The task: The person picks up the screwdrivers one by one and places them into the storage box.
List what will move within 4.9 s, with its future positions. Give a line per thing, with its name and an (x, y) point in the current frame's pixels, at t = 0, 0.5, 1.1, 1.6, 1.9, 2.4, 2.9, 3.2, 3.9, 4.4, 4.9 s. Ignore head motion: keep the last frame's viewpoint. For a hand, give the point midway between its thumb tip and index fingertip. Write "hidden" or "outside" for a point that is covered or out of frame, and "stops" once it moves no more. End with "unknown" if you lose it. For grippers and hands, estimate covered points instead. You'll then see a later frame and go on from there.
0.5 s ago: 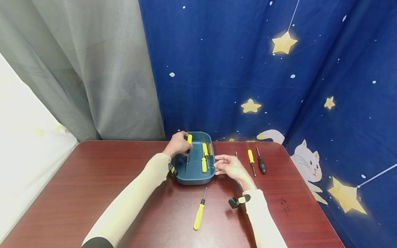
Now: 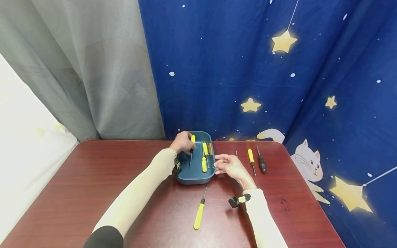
small yellow-handled screwdriver: (192, 145) (195, 147) (200, 150) (201, 151) stops
left hand: (190, 142) (193, 147) (197, 150) (199, 151) (199, 152) (198, 149) (198, 140) (196, 137) (178, 130) (171, 138) (175, 151)

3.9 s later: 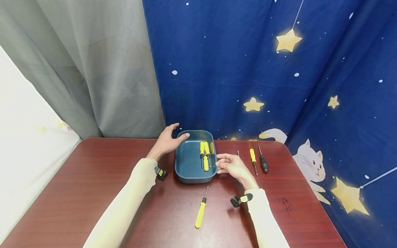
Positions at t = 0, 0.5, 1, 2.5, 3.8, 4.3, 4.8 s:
left hand: (180, 129) (173, 137) (177, 149) (202, 197) (200, 209) (203, 210) (206, 204)

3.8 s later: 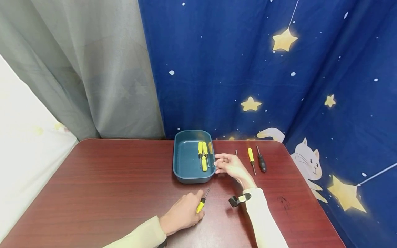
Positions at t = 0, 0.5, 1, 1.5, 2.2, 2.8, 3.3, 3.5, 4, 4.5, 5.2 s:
large yellow-handled screwdriver: (200, 207) (202, 207) (203, 204) (202, 193) (196, 176) (193, 161) (192, 152) (192, 149) (193, 146) (195, 148) (196, 154)
left hand: (199, 209) (201, 210) (204, 204) (202, 193) (196, 176) (191, 162) (190, 152) (190, 149) (191, 145) (191, 149) (190, 153)

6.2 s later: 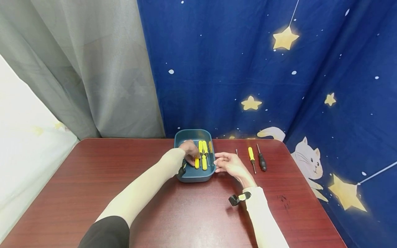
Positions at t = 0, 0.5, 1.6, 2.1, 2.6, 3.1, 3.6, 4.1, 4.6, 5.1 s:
left hand: (193, 155) (194, 154) (190, 133) (174, 133) (170, 150) (171, 158) stops
right hand: (211, 160) (211, 161) (211, 161) (211, 161) (211, 161) (211, 161) (211, 160) (211, 160) (215, 157) (224, 150)

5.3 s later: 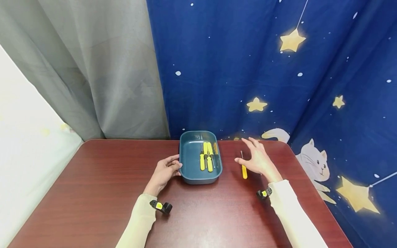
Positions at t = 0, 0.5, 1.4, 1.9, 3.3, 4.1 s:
black-handled screwdriver: hidden hidden (266, 158) (266, 158) (258, 153) (242, 149)
right hand: (237, 150) (249, 148) (262, 159) (262, 161) (255, 151) (239, 149)

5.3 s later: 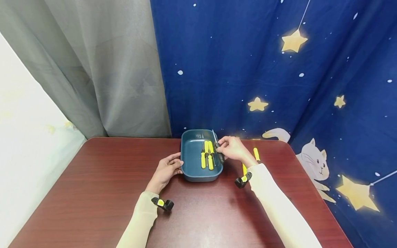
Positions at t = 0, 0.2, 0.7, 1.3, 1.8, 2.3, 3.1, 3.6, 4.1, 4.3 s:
black-handled screwdriver: (218, 149) (215, 150) (207, 152) (198, 155) (192, 157) (188, 160) stops
right hand: (214, 148) (211, 149) (203, 151) (194, 155) (188, 157) (184, 158) (183, 158) (182, 154) (183, 150) (185, 149)

